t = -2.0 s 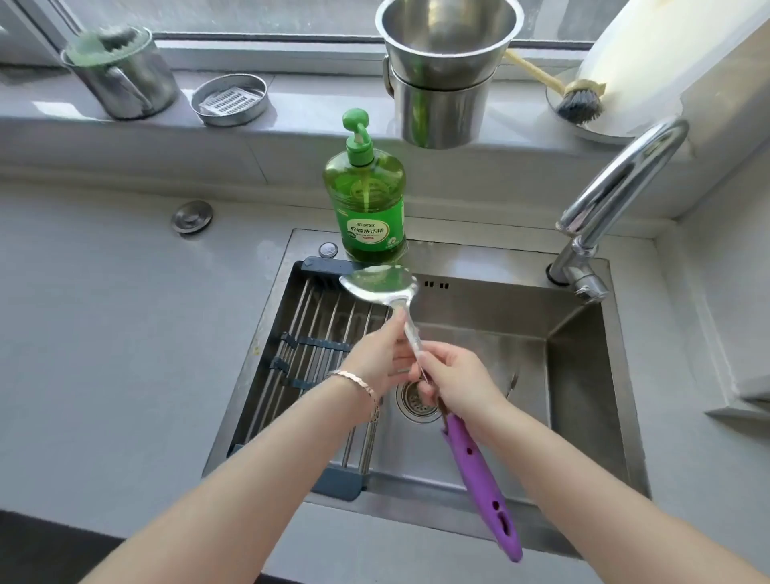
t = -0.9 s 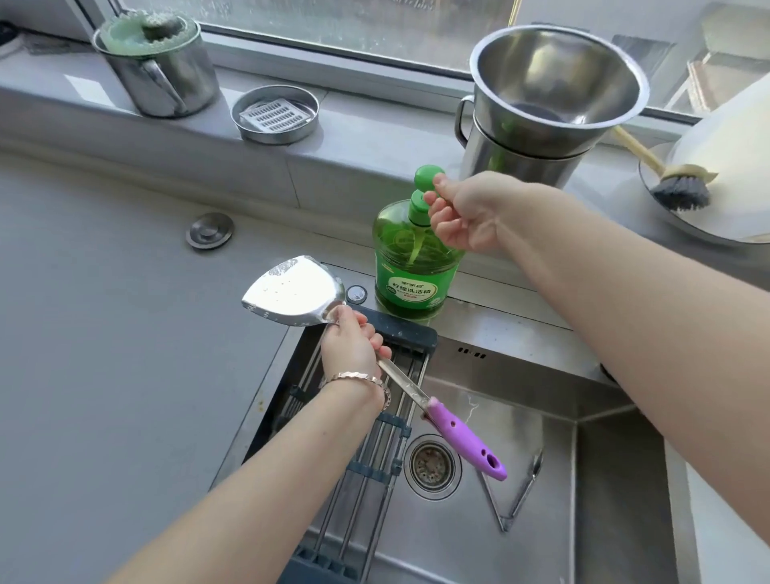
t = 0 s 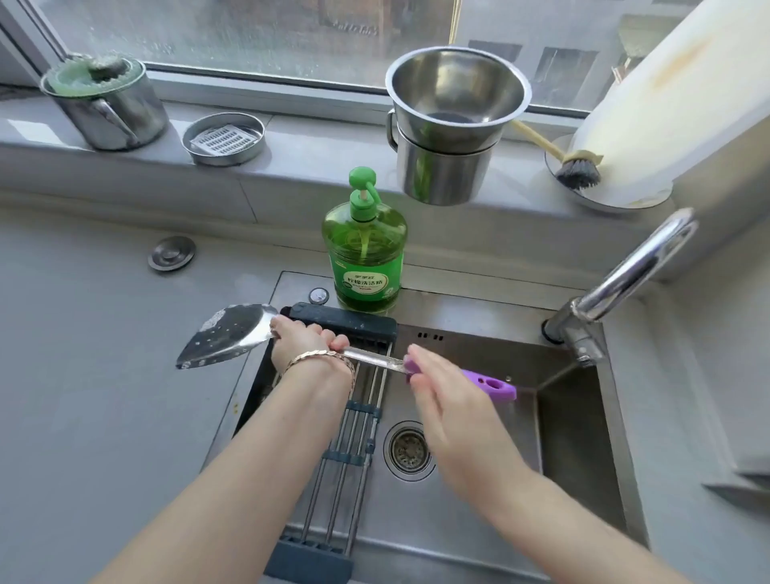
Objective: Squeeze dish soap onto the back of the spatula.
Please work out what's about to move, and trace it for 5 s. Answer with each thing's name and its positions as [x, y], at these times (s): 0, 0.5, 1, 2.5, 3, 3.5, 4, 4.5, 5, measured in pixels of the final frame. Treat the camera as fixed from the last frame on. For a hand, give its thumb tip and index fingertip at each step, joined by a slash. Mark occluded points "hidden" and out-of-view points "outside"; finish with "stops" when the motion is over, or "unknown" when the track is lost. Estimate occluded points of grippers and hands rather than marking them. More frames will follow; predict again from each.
metal spatula with purple handle: [354, 354] [370, 393] [397, 431] hidden [378, 444] [372, 438] [376, 439] [375, 434] [368, 447]
left hand: [286, 312]/[304, 327] [287, 341]/[318, 375] [314, 361]/[350, 401] unknown
right hand: [410, 367]/[396, 355] [473, 417]/[495, 390] [438, 432]/[467, 457] unknown

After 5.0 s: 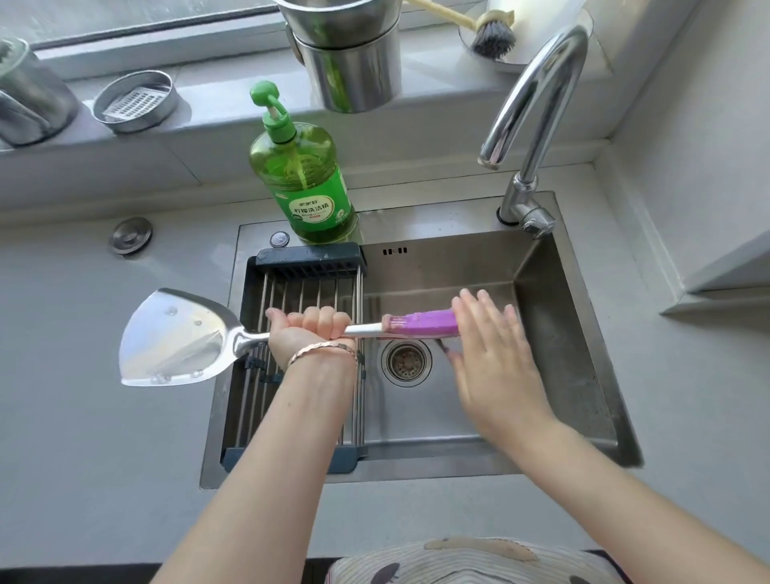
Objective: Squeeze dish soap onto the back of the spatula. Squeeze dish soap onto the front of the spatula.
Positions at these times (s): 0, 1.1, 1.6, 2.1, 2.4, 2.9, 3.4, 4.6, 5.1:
metal spatula with purple handle: [322, 332] [348, 330] [334, 338] [342, 328] [341, 335] [337, 323] [299, 324] [273, 302] [280, 296]
left hand: [274, 302]/[299, 332] [306, 282]/[312, 331] [274, 298]/[297, 344] [271, 277]/[297, 330] [275, 301]/[301, 346] [267, 281]/[294, 327] [326, 301]/[333, 306] [274, 319]/[273, 316] [274, 314]/[262, 307]
right hand: [453, 345]/[461, 297] [445, 342]/[427, 336] [432, 338]/[448, 325] [443, 304]/[451, 361] [482, 298]/[475, 322] [469, 305]/[450, 348] [398, 314]/[398, 328] [259, 99]/[270, 125] [259, 102]/[262, 113]

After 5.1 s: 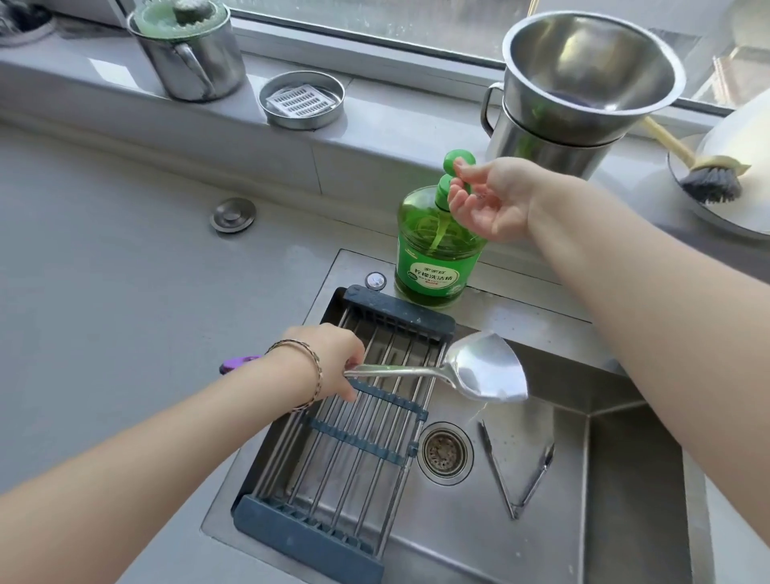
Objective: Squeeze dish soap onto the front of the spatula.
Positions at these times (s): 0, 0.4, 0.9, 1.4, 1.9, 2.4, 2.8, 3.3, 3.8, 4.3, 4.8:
metal spatula with purple handle: [375, 370] [394, 365] [434, 393] [533, 455] [562, 488] [543, 501] [558, 519] [515, 501] [484, 518] [473, 523] [479, 566]
left hand: [363, 389]/[351, 372] [383, 381]/[373, 363] [411, 404]/[393, 395] [471, 456]/[461, 450] [483, 499]/[471, 513] [497, 560]/[480, 567] [500, 500]/[478, 509] [484, 501]/[451, 496] [493, 528]/[428, 509] [481, 535]/[417, 510] [480, 576]/[421, 557]
right hand: [450, 168]/[454, 185] [445, 168]/[448, 191] [495, 323]/[450, 336] [486, 517]/[495, 420] outside/[487, 461] [541, 549]/[549, 451] outside/[485, 485] [545, 540]/[578, 444] [569, 551]/[611, 482] outside/[573, 499] outside/[577, 478]

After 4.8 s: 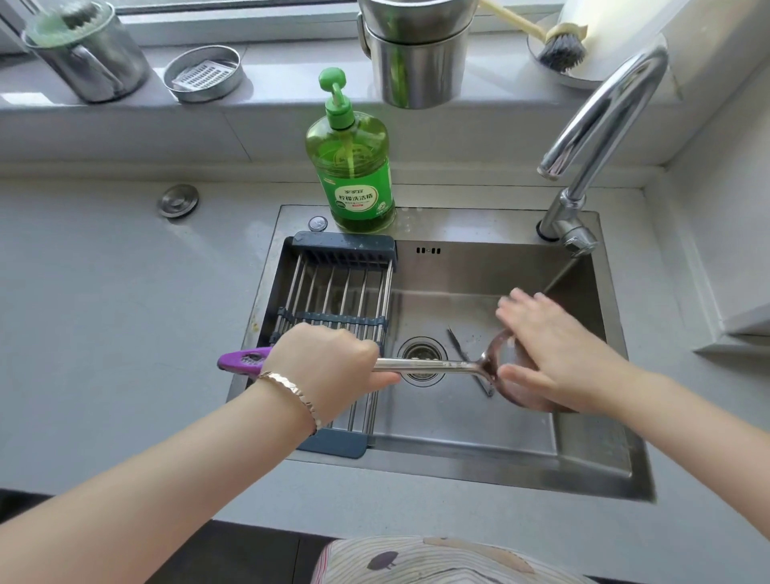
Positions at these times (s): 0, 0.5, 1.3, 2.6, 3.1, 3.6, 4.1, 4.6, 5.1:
metal spatula with purple handle: [397, 365] [409, 370] [393, 354] [385, 356] [386, 375] [450, 365] [460, 373] [430, 358] [430, 358]
small steel tongs: [478, 367] [478, 367] [478, 367] [478, 367] [478, 367] [478, 367] [478, 367] [589, 297] [597, 288]
left hand: [403, 375]/[349, 365] [405, 372]/[342, 371] [398, 366]/[339, 355] [388, 366]/[330, 373] [395, 379]/[339, 384] [450, 371]/[435, 379] [457, 374]/[467, 379] [491, 375]/[482, 362] [481, 376]/[479, 378]
right hand: [489, 369]/[491, 313] [486, 372]/[526, 372] [538, 313]/[521, 305] [517, 354]/[502, 352] [497, 371]/[489, 376] [569, 347]/[554, 342] [542, 355]/[533, 350] [552, 364]/[543, 360] [542, 362]/[533, 357]

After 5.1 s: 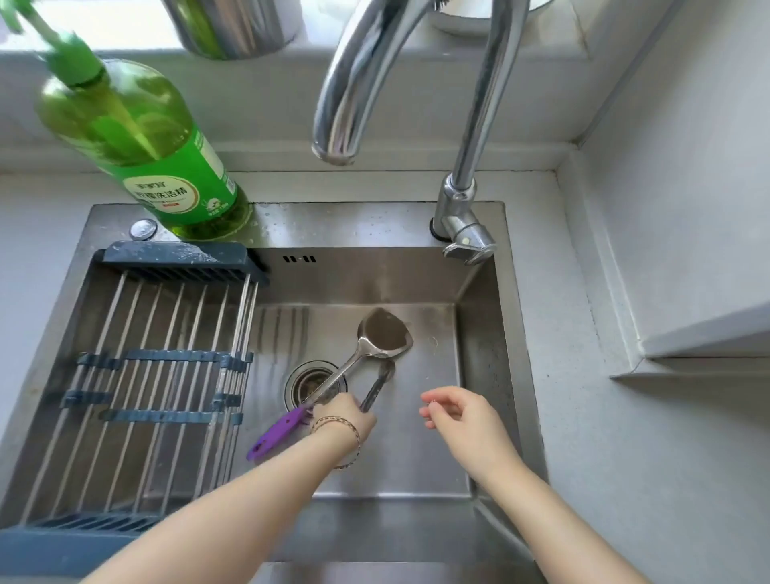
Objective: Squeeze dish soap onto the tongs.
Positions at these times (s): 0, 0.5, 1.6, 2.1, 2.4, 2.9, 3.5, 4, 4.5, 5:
small steel tongs: [367, 397] [229, 308] [39, 201] outside outside outside outside outside outside outside
left hand: [370, 415]/[367, 419] [263, 325]/[244, 359] [81, 219]/[92, 247] [60, 222]/[60, 252] [30, 248]/[2, 277] [67, 378]/[68, 362] [88, 445]/[103, 390] [92, 432]/[91, 392] [27, 409]/[58, 412] [85, 436]/[122, 433]
right hand: [430, 404]/[417, 400] [343, 336]/[331, 351] outside outside outside/[8, 210] outside/[99, 247] outside/[39, 325] outside/[119, 293] [133, 393]/[152, 356] [75, 437]/[81, 429]

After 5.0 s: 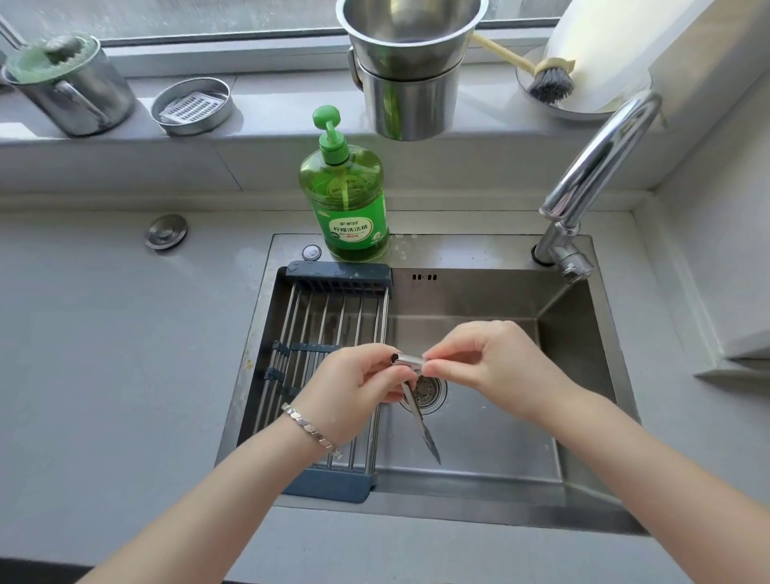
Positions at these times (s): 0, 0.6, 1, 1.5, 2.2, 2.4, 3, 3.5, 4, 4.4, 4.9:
small steel tongs: [423, 380] [416, 355] [423, 365] [437, 363] [419, 360] [430, 350] [434, 354] [440, 374] [436, 365] [428, 354] [337, 302]
left hand: [409, 368]/[418, 371] [371, 345]/[389, 340] [385, 365]/[381, 369] [412, 389]/[410, 412] [423, 402]/[431, 422] [429, 391]/[428, 398] [418, 387]/[415, 389] [424, 404]/[415, 404] [420, 398]/[411, 398] [409, 390]/[402, 397] [341, 308]/[335, 354]
right hand: [415, 365]/[413, 363] [455, 354]/[445, 340] [468, 360]/[457, 340] [493, 350]/[490, 331] [496, 371]/[490, 371] [493, 373]/[468, 365] [493, 360]/[486, 353] [460, 401]/[501, 407] [474, 395]/[484, 389] [479, 355]/[473, 365] [356, 152]/[358, 178]

